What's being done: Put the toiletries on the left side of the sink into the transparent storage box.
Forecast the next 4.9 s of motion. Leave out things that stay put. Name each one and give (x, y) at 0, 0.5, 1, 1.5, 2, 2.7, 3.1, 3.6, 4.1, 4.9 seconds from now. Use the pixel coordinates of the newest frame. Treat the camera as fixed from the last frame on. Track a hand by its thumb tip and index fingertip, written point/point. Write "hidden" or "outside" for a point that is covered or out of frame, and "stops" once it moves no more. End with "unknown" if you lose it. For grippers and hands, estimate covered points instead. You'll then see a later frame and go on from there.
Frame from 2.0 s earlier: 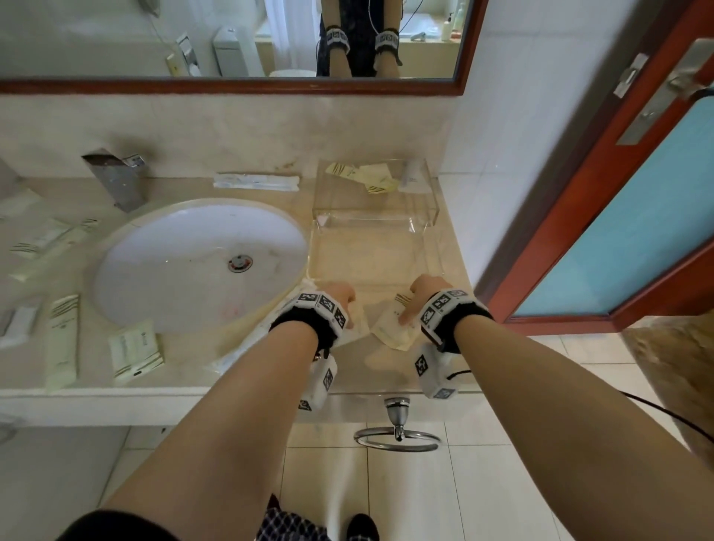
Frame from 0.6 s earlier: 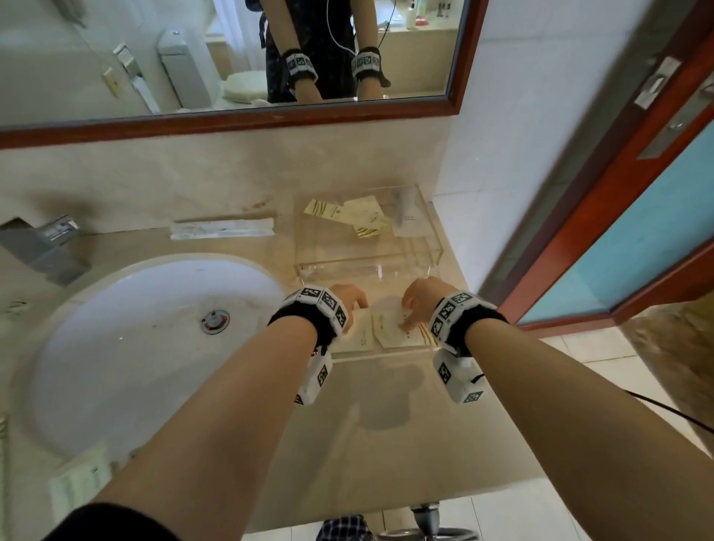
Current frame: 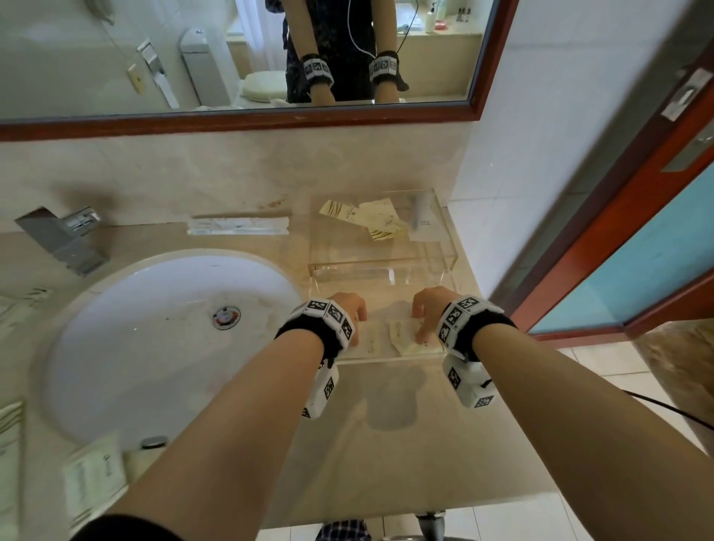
long white toothbrush packet: hidden hidden hidden hidden (273, 415) (251, 373) (341, 287) (380, 283) (369, 285) (377, 290)
left hand: (355, 343)/(361, 319) (356, 338)/(353, 329) (374, 347)/(370, 316) (338, 369)/(325, 328) (265, 438)/(252, 416) (228, 370)/(236, 366) (313, 287)/(321, 282) (354, 278)/(357, 277) (340, 278)/(338, 284) (360, 209)/(357, 217)
right hand: (426, 351)/(422, 328) (427, 356)/(425, 331) (406, 337)/(409, 312) (357, 360)/(365, 337) (288, 402)/(276, 390) (271, 365)/(264, 361) (369, 282)/(364, 280) (404, 278)/(398, 277) (398, 279)/(394, 279) (405, 205)/(417, 224)

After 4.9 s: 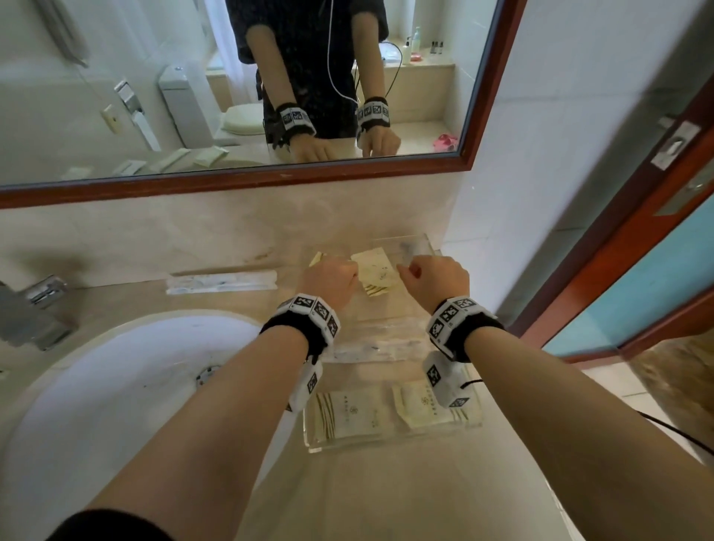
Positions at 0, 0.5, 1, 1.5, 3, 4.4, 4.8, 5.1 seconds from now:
long cream striped packet: (320, 260) (348, 263) (373, 267) (380, 318) (366, 363) (372, 368) stops
clear packet with dark razor: (411, 251) (412, 253) (415, 256) (389, 273) (354, 336) (361, 335) stops
left hand: (354, 268)/(351, 274) (355, 277)/(360, 260) (362, 272)/(353, 275) (368, 325)/(351, 318) (341, 358)/(336, 342) (329, 325)/(330, 328) (344, 273)/(342, 267) (359, 269)/(347, 261)
right hand: (401, 263)/(414, 282) (401, 263)/(423, 268) (417, 258)/(429, 270) (404, 278)/(415, 293) (369, 331)/(363, 327) (383, 316)/(388, 322) (396, 266)/(391, 264) (393, 263)/(389, 254)

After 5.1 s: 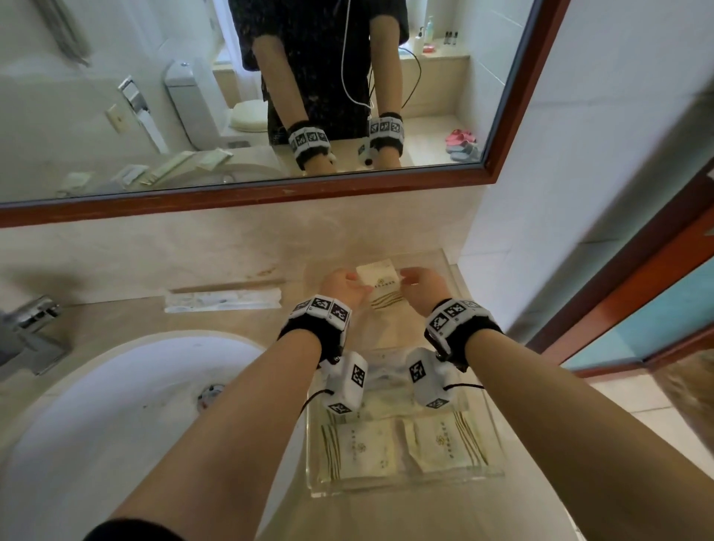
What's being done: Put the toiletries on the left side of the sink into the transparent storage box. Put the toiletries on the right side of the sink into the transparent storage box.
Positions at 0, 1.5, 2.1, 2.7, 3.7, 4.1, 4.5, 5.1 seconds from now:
square cream striped sachet: (380, 282) (361, 419) (357, 437) hidden hidden hidden hidden hidden
long cream comb packet: outside outside outside outside outside outside outside (133, 442)
wide pale striped sachet: outside outside outside outside outside outside outside (169, 499)
left hand: (369, 290)/(357, 279) (331, 414)/(334, 421) (341, 450)/(340, 427) (248, 506)/(242, 482) outside outside outside (115, 490)/(116, 506)
right hand: (407, 284)/(402, 271) (377, 436)/(378, 414) (377, 463)/(373, 429) (284, 478)/(275, 454) outside outside outside (179, 466)/(199, 473)

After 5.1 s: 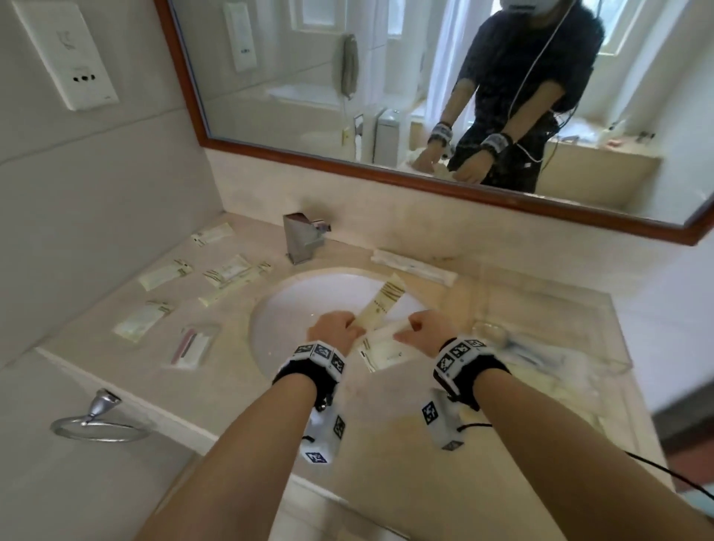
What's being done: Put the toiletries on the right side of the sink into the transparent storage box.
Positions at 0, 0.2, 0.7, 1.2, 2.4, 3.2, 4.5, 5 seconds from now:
long cream comb packet: (378, 306) (445, 309) (532, 344) (552, 355) (537, 370) hidden hidden hidden
wide pale striped sachet: (387, 347) (454, 342) (501, 391) (509, 401) (498, 400) stops
left hand: (363, 326)/(357, 336) (421, 325)/(414, 332) (499, 344)/(495, 349) (516, 338)/(517, 340) (509, 364)/(497, 362) (494, 381)/(495, 365) (143, 308)/(153, 297) (149, 329)/(141, 307)
right hand: (395, 333)/(415, 337) (469, 328)/(479, 340) (522, 386)/(522, 375) (524, 396)/(511, 384) (542, 390)/(539, 376) (505, 357)/(496, 347) (174, 345)/(198, 330) (177, 360)/(199, 332)

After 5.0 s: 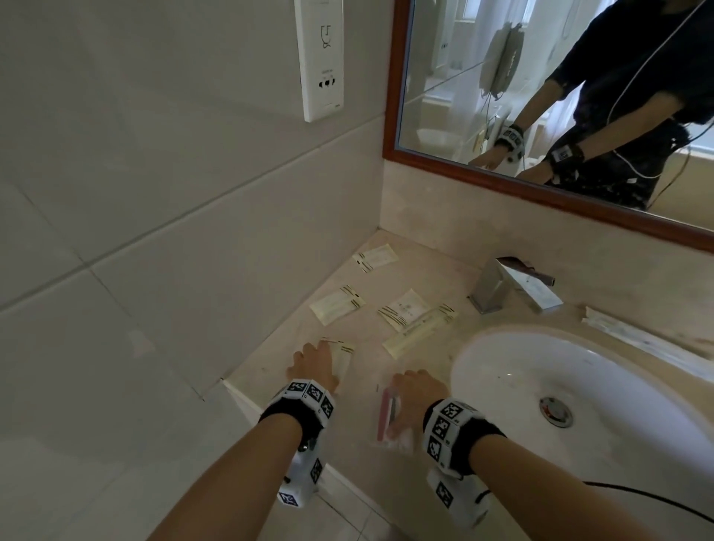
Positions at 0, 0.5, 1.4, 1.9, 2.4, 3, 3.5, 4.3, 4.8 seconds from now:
small cream striped sachet: (338, 360) (415, 331) outside outside outside outside outside hidden hidden
clear packet with red strip: (393, 417) (440, 375) outside outside outside outside outside outside outside
left hand: (337, 377)/(323, 346) (414, 339)/(407, 340) outside outside outside outside outside outside outside
right hand: (382, 433)/(391, 391) (445, 360)/(443, 366) outside outside outside outside outside outside outside

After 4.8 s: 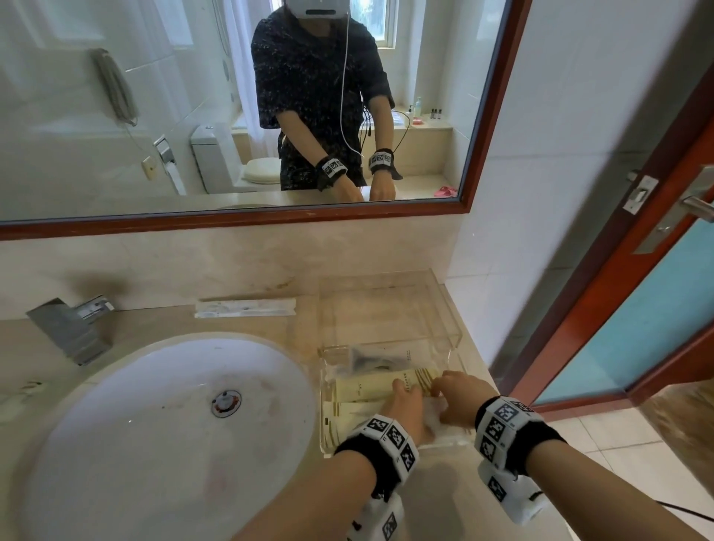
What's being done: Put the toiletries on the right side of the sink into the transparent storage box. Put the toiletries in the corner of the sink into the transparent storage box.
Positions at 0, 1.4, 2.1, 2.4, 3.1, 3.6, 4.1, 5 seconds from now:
square cream sachet with logo: outside outside outside outside (56, 383) (258, 370) (317, 359) (357, 362)
slim cream striped packet: outside outside outside outside (84, 402) (272, 376) (352, 358) hidden
left hand: (431, 423)/(417, 388) outside outside outside (51, 400)/(49, 401) (243, 378)/(241, 380) (310, 368)/(307, 363) (351, 369)/(345, 366)
right hand: (441, 407)/(433, 395) outside outside outside (84, 400)/(96, 394) (276, 372)/(279, 369) (383, 378)/(380, 376) (357, 348)/(369, 317)

